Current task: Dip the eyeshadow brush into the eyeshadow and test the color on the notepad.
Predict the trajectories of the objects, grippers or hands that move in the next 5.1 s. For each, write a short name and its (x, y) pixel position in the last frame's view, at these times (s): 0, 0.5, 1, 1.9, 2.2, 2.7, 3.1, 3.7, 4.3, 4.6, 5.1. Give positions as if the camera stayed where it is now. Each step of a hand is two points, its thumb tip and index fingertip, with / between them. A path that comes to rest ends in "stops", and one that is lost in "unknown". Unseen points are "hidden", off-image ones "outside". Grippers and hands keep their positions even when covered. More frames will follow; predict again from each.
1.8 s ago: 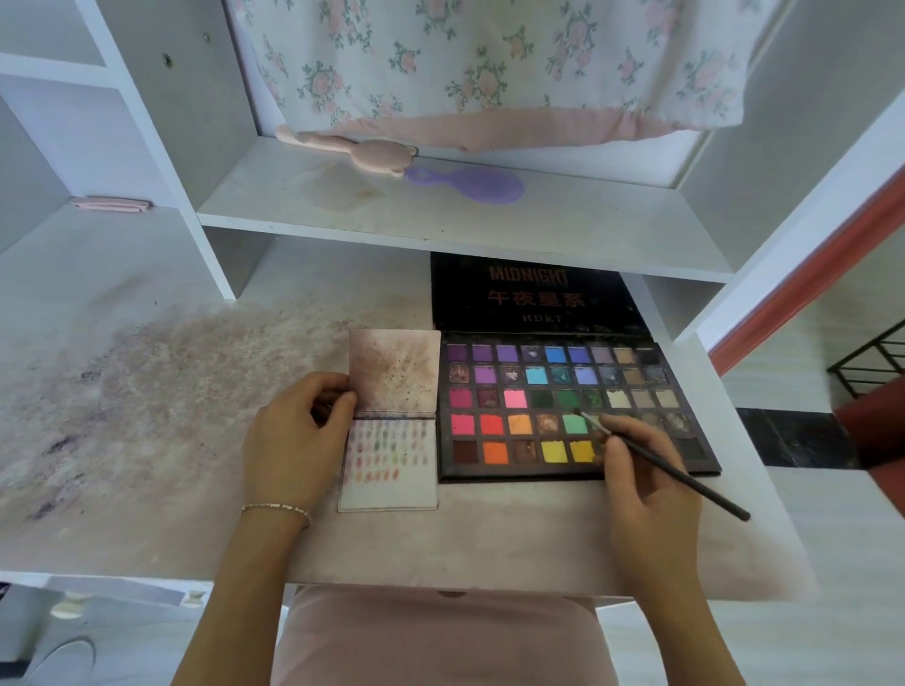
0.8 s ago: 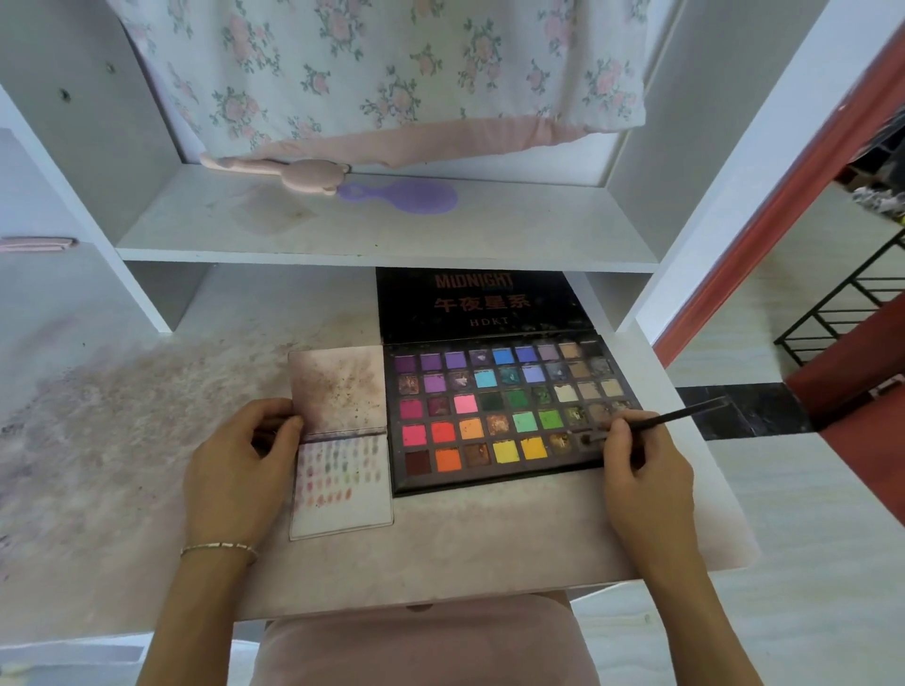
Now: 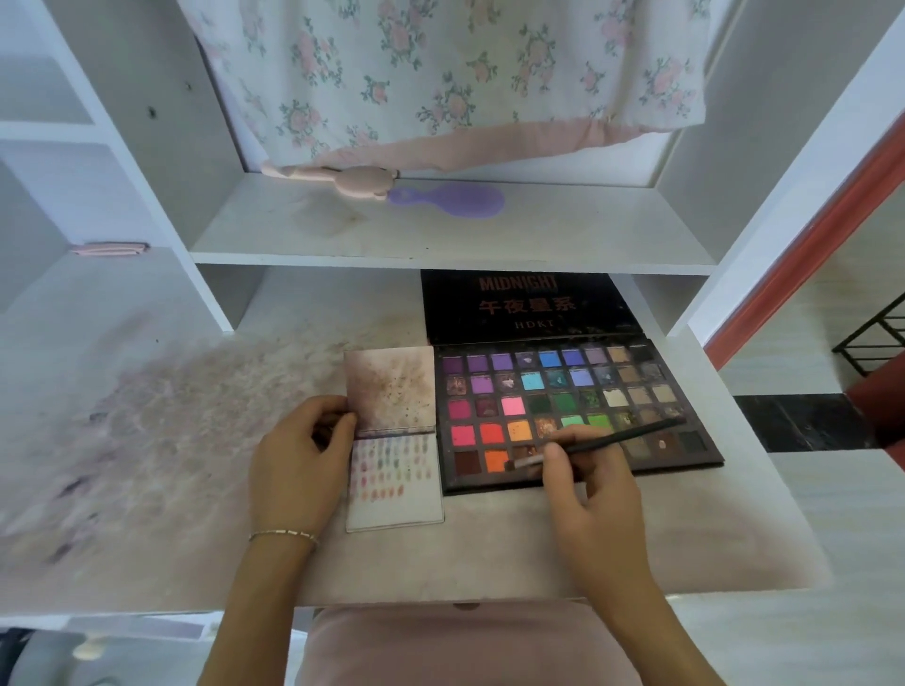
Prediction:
black eyeshadow brush: (595, 443) (472, 469) (467, 470) (468, 468) (469, 469) (468, 466) (553, 462) (764, 424) (736, 423) (737, 426) (705, 427)
right hand: (538, 445)/(537, 445) (425, 472)/(424, 481) (422, 474)/(425, 485) (422, 474)/(428, 484) (422, 475)/(428, 486) (423, 472)/(426, 482) (498, 450)/(484, 442) (716, 419)/(706, 421) (689, 425)/(684, 422) (687, 424)/(682, 420) (647, 427)/(644, 428)

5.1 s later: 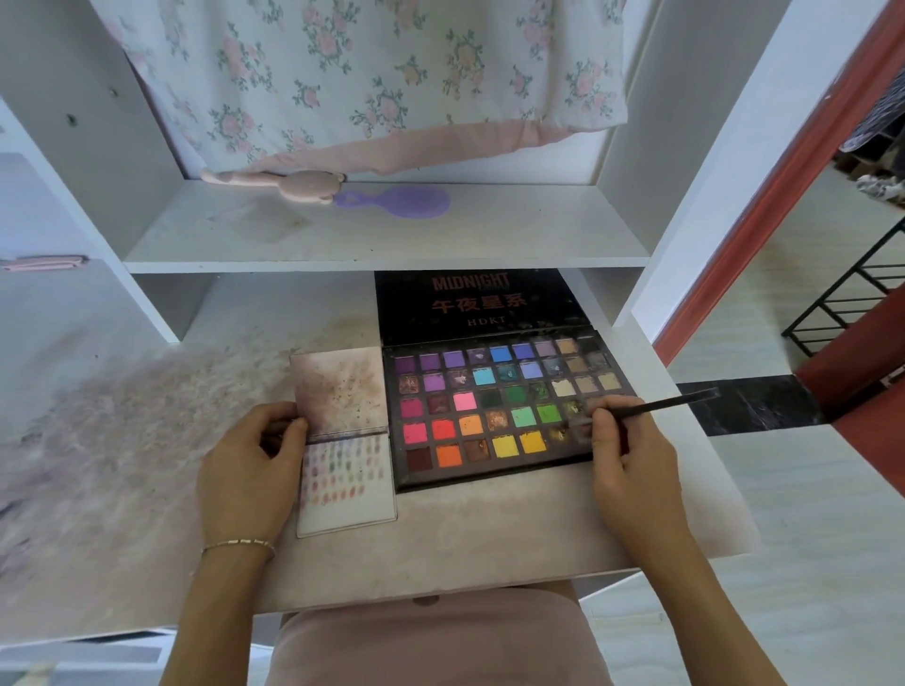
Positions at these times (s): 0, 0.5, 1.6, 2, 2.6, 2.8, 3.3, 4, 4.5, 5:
black eyeshadow brush: (639, 409) (435, 453) (420, 458) (420, 456) (436, 450) (470, 443) (660, 419) (709, 418) (713, 420) (551, 443)
right hand: (589, 412)/(583, 413) (392, 460)/(388, 470) (378, 468)/(375, 472) (378, 466)/(374, 466) (390, 457)/(379, 466) (425, 449)/(406, 449) (614, 409)/(609, 407) (665, 411)/(663, 417) (667, 410)/(661, 417) (508, 442)/(501, 444)

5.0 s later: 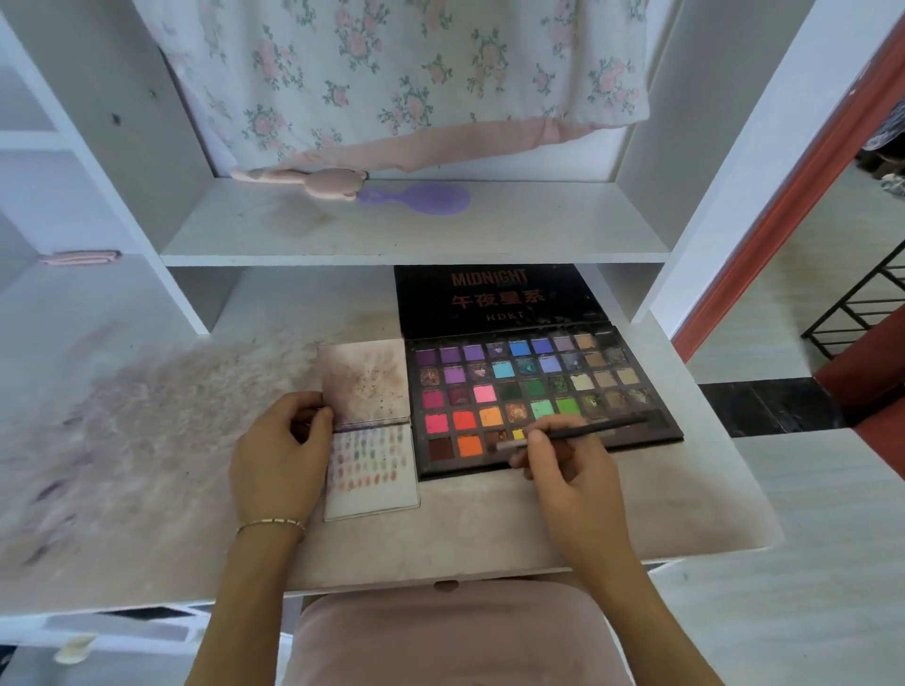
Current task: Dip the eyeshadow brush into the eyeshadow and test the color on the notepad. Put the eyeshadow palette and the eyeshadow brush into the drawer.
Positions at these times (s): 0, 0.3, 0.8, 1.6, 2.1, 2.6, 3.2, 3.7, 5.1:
black eyeshadow brush: (568, 433) (470, 457) (462, 460) (462, 459) (461, 458) (521, 436) (562, 418) (402, 402) (319, 363)
small notepad with color swatches: (369, 426) (369, 426) (369, 426) (369, 426) (369, 426) (364, 429) (371, 497) (302, 444) (237, 346)
left hand: (322, 405)/(327, 395) (318, 410)/(327, 400) (316, 409)/(322, 400) (315, 409)/(322, 399) (316, 407)/(323, 397) (319, 401)/(330, 398) (367, 489)/(367, 477) (279, 456)/(302, 425) (348, 542)/(350, 513)
right hand: (526, 432)/(519, 433) (427, 461)/(425, 472) (420, 462)/(417, 472) (420, 462)/(417, 471) (418, 462)/(415, 470) (480, 427)/(470, 425) (540, 410)/(508, 425) (379, 405)/(371, 413) (442, 596)/(428, 599)

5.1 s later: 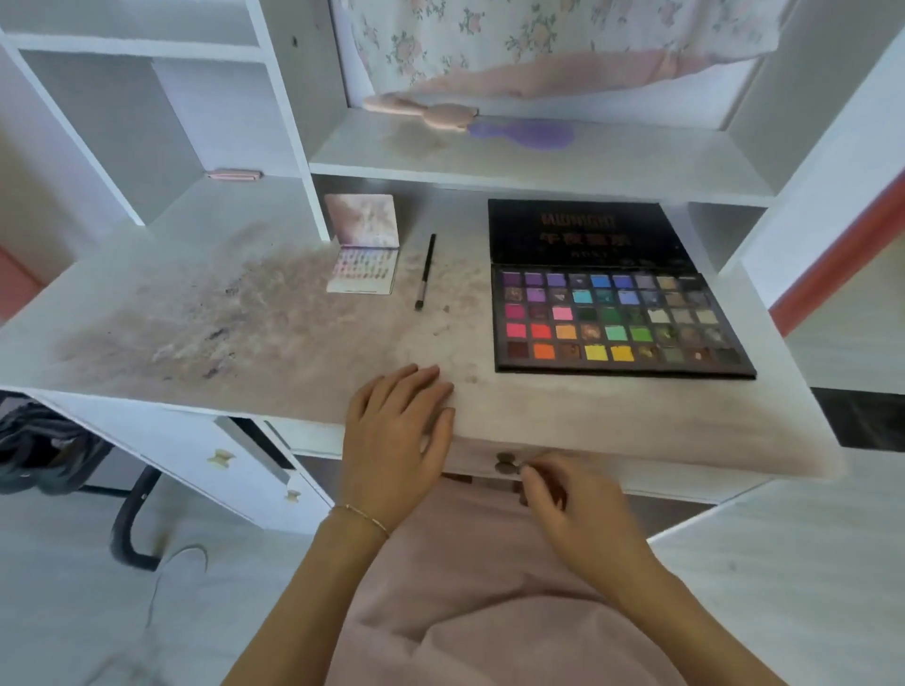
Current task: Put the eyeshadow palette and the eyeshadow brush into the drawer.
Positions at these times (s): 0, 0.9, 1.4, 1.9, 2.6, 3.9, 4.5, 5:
black eyeshadow palette: (604, 283) (604, 283) (604, 283) (604, 283) (604, 283) (574, 363) (574, 374) (568, 389)
white desk drawer: (506, 463) (512, 507) (513, 515) (505, 602) (480, 635) stops
left hand: (445, 406)/(446, 392) (451, 455)/(444, 432) (458, 496)/(434, 488) (445, 603)/(420, 590) (465, 335)/(476, 317) (491, 318)/(470, 284) (466, 282)/(456, 251) (370, 253)/(466, 283)
right hand: (516, 467)/(502, 469) (504, 530)/(511, 564) (578, 504)/(568, 477) (592, 619)/(587, 607) (694, 343)/(674, 321) (708, 299)/(693, 307) (721, 332)/(718, 328) (735, 345)/(718, 345)

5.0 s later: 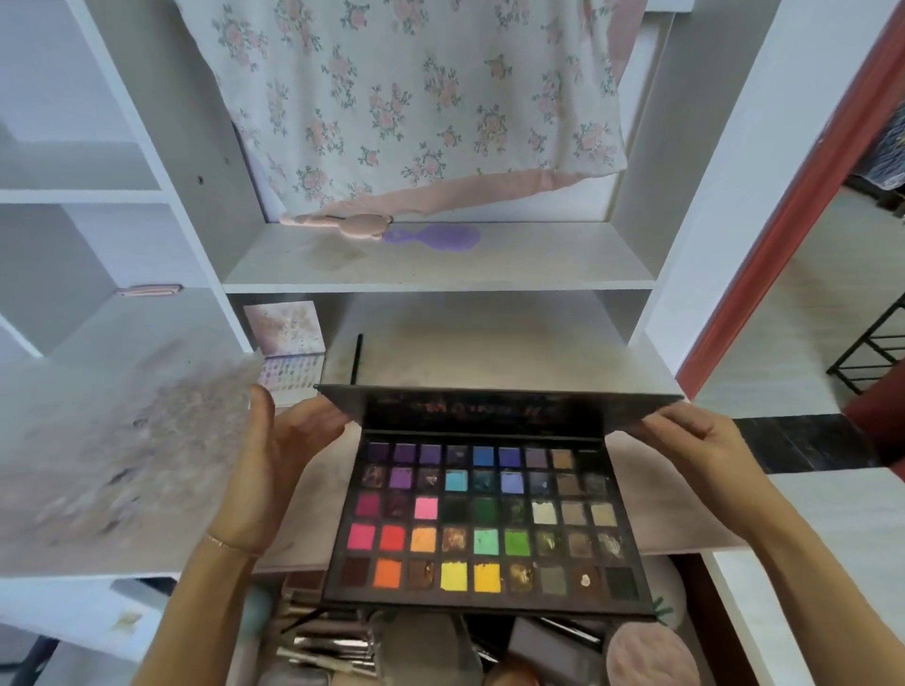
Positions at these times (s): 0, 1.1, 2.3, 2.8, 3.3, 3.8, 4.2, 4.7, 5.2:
black eyeshadow palette: (486, 488) (473, 600) (359, 663) (432, 606) (432, 610) (432, 610) hidden hidden hidden
white desk drawer: (460, 658) (460, 658) (460, 658) (460, 658) outside outside (429, 625) (443, 610) (447, 575)
left hand: (269, 379)/(374, 394) (343, 579)/(352, 592) (274, 597)/(267, 619) (342, 652)/(329, 591) outside (387, 664)/(349, 600) (390, 597)/(375, 542) (348, 673)/(368, 608) (360, 630)/(370, 563)
right hand: (633, 417)/(618, 420) (528, 519)/(531, 480) outside/(345, 654) (433, 648)/(411, 591) outside (441, 664)/(476, 579) (439, 621)/(426, 571) (521, 652)/(495, 596) (500, 605)/(485, 555)

